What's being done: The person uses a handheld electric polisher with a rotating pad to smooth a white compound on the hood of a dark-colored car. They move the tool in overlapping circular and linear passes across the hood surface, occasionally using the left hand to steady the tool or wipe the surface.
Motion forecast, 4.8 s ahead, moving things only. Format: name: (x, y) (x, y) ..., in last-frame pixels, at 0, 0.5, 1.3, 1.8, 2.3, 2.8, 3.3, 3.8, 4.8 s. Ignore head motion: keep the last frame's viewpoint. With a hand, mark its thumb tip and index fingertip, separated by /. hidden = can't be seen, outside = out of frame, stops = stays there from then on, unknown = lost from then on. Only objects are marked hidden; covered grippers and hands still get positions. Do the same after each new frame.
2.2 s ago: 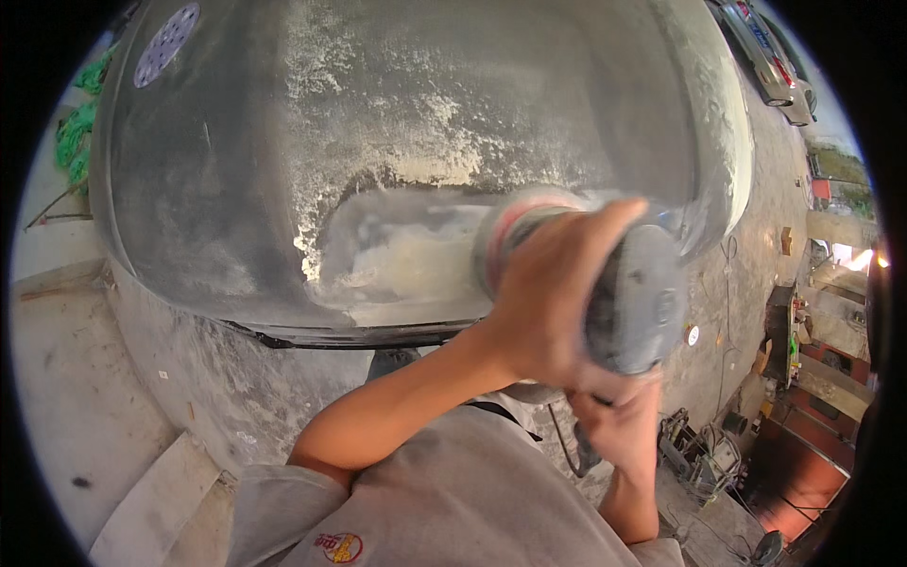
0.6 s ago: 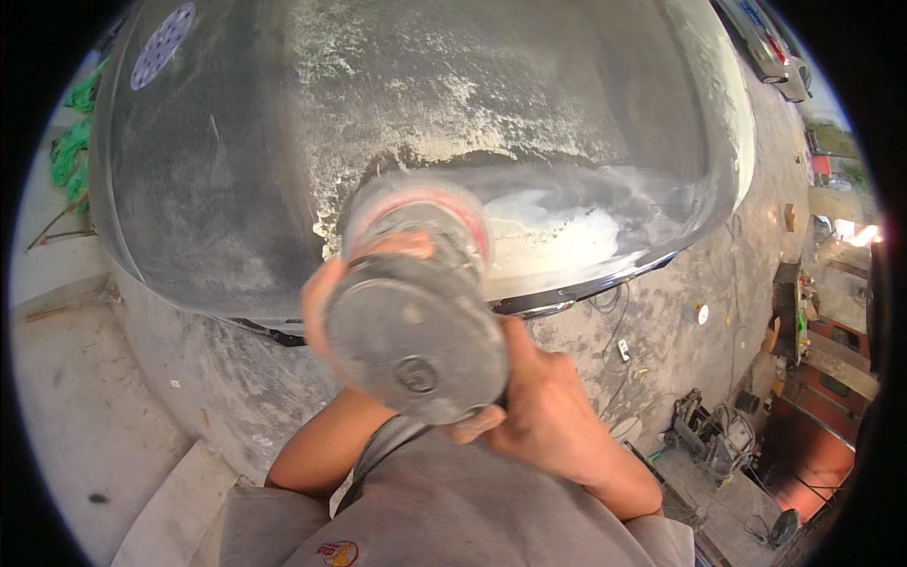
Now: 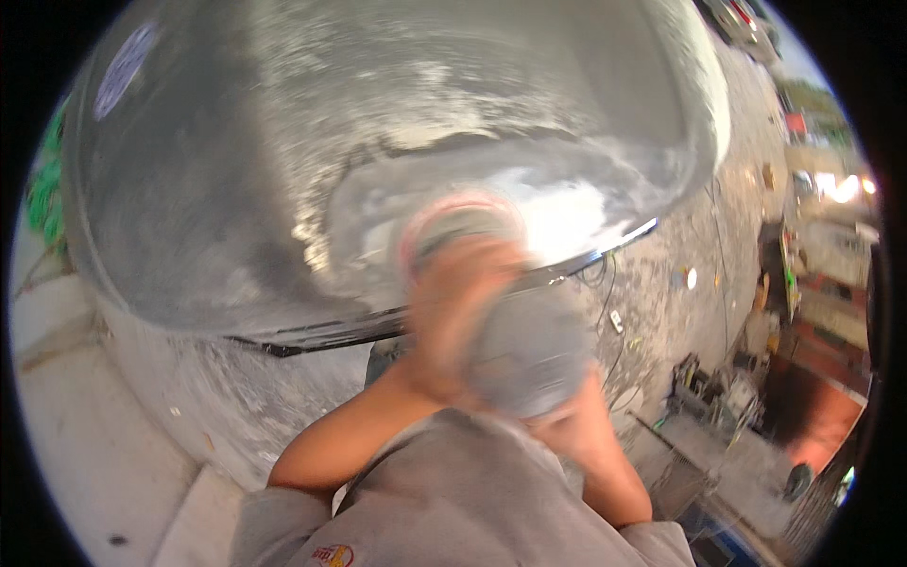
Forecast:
gray electric polisher with red pad: (496, 305) (642, 269) (646, 277) (414, 355) (433, 358) (406, 366) (378, 376) (378, 381) (347, 378)
left hand: (564, 387)/(542, 262) (667, 346)/(685, 240) (669, 347)/(700, 256) (443, 407)/(442, 375) (444, 411)/(459, 374) (437, 413)/(430, 366) (435, 418)/(443, 377) (413, 425)/(416, 421) (361, 436)/(336, 425)
right hand: (502, 405)/(520, 339) (603, 350)/(606, 324) (610, 339)/(619, 316) (393, 426)/(441, 354) (396, 418)/(456, 356) (375, 422)/(450, 348) (359, 421)/(433, 350) (350, 422)/(423, 352) (336, 412)/(389, 358)

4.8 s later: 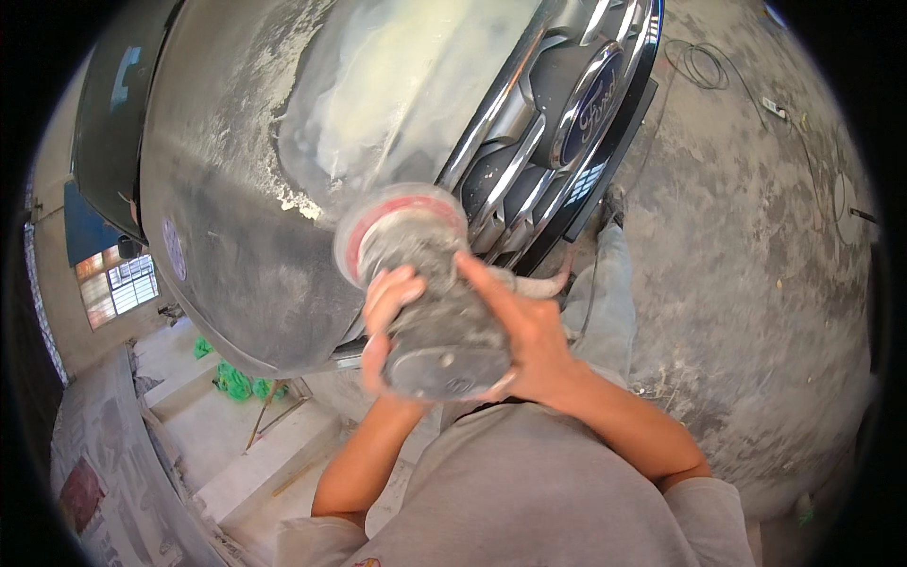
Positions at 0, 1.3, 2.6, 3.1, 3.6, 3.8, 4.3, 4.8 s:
gray electric polisher with red pad: (428, 301) (504, 199) (464, 234) (553, 95) (556, 96) (538, 119) (570, 44) (596, 1)
left hand: (505, 368)/(379, 346) (537, 256)/(506, 163) (478, 290)/(441, 243) (611, 166)/(580, 48) (582, 159)/(571, 71) (596, 167)/(584, 77) (678, 133)/outside (677, 86)/outside
right hand: (470, 353)/(468, 254) (507, 338)/(518, 176) (477, 352)/(495, 192) (568, 225)/(567, 90) (570, 227)/(578, 84) (552, 264)/(557, 108) (603, 177)/(574, 59) (628, 107)/(607, 3)

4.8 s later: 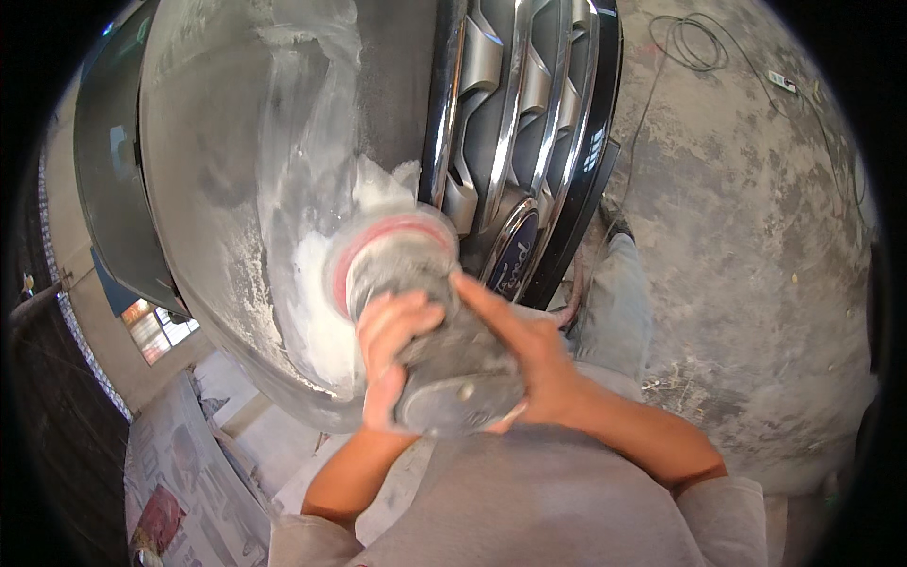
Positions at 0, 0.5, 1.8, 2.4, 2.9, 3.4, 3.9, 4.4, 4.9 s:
gray electric polisher with red pad: (428, 326) (457, 284) (441, 255) (485, 192) (429, 324) (403, 397) (447, 308) (396, 430) (398, 430)
left hand: (501, 389)/(399, 368) (539, 386)/(434, 340) (560, 339)/(363, 278) (596, 297)/(445, 172) (529, 392)/(377, 351) (477, 434)/(372, 429) (520, 406)/(390, 363) (455, 448)/(367, 448) (445, 447)/(370, 461)
right hand: (461, 404)/(463, 262) (485, 392)/(496, 243) (492, 357)/(484, 191) (525, 325)/(541, 167) (495, 390)/(479, 274) (453, 444)/(426, 360) (505, 352)/(526, 289) (441, 464)/(409, 394) (443, 460)/(413, 402)

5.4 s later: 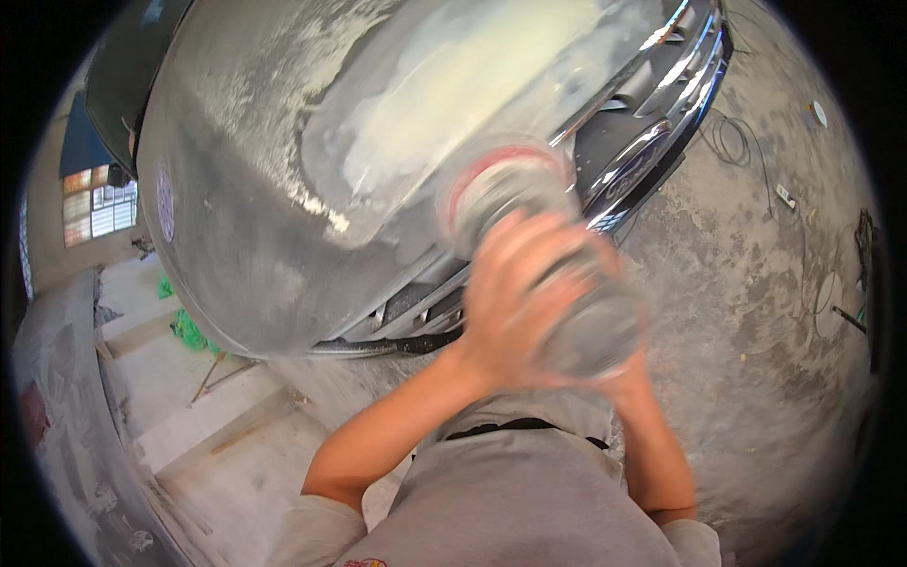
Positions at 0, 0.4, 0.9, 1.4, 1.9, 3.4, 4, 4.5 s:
gray electric polisher with red pad: (546, 262) (533, 246) (681, 100) (513, 256) (582, 209) (510, 247) (642, 115) (684, 63)
left hand: (588, 352)/(566, 268) (535, 374)/(459, 244) (495, 154)/(510, 67) (371, 284)/(365, 227) (358, 211)/(332, 156) (316, 187)/(301, 161) (354, 181)/(313, 152) (448, 197)/(412, 122)
right hand: (531, 367)/(586, 238) (534, 330)/(583, 217) (670, 176)/(686, 149) (520, 322)/(555, 244) (574, 297)/(608, 227) (543, 331)/(552, 194) (671, 208)/(680, 137) (720, 144)/(726, 90)

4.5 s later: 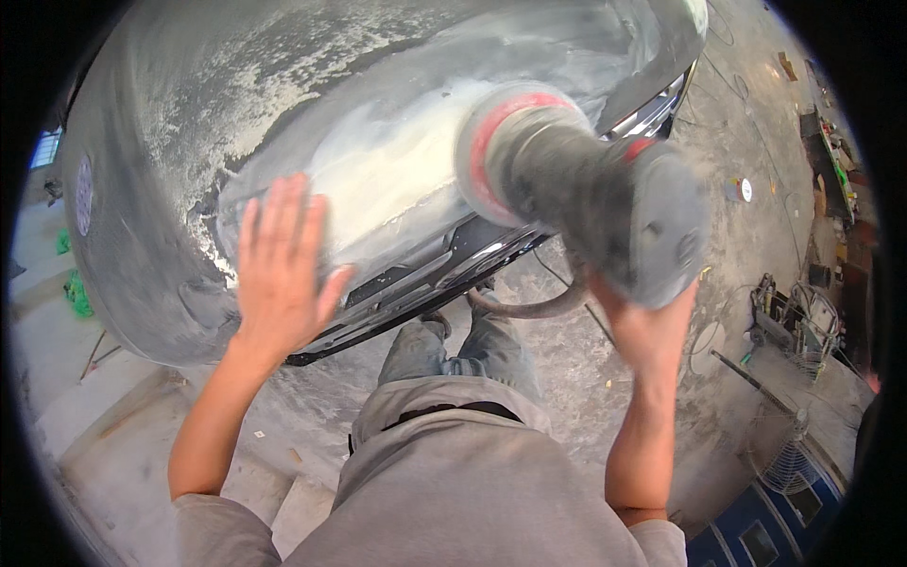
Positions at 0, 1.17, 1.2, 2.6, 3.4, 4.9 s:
gray electric polisher with red pad: (588, 191) (344, 345) (355, 336) (691, 187) (743, 89) hidden
left hand: (337, 263)/(318, 197) (213, 254)/(189, 199) (211, 249)/(188, 195) (580, 115)/(591, 45) (616, 39)/outside unknown
right hand: (587, 273)/(618, 224) (365, 392)/(404, 325) (366, 391)/(403, 326) (675, 239)/(678, 232) (759, 139)/(757, 120) unknown

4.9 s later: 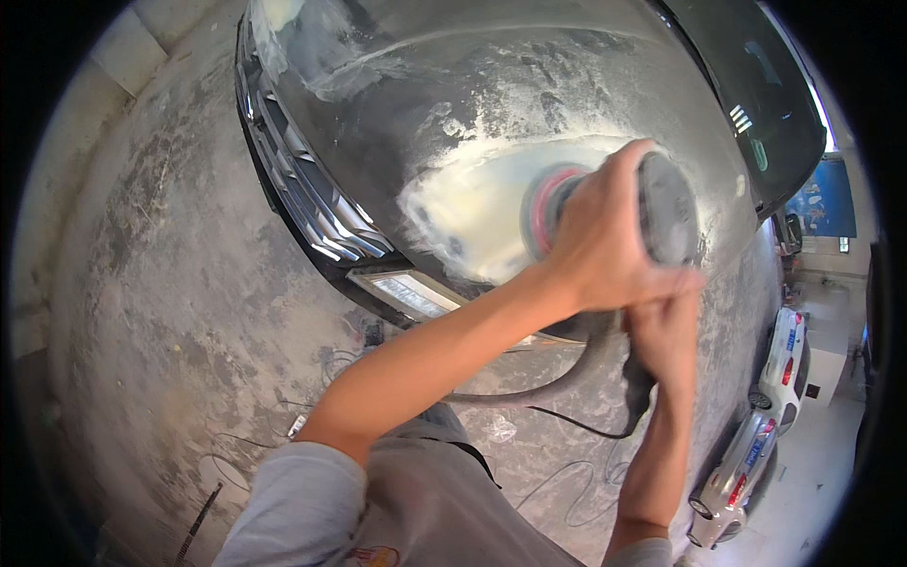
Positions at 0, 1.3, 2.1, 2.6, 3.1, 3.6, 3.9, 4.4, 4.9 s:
gray electric polisher with red pad: (621, 213) (666, 205) (655, 167) (689, 173) (714, 189) (717, 189) (709, 190) (708, 191) (646, 179)
left hand: (697, 281)/(637, 143) (705, 267)/(676, 139) (716, 224)/(645, 86) (722, 224)/(686, 105) (738, 220)/(691, 116) (738, 201)/(687, 112) (732, 195)/(675, 111) (727, 201)/(686, 121) (684, 182)/(589, 103)
right hand: (624, 269)/(625, 289) (665, 287)/(679, 264) (651, 273)/(652, 204) (671, 249)/(676, 205) (694, 272)/(708, 220) (717, 250)/(717, 210) (716, 254)/(709, 211) (714, 252)/(697, 213) (666, 267)/(646, 199)

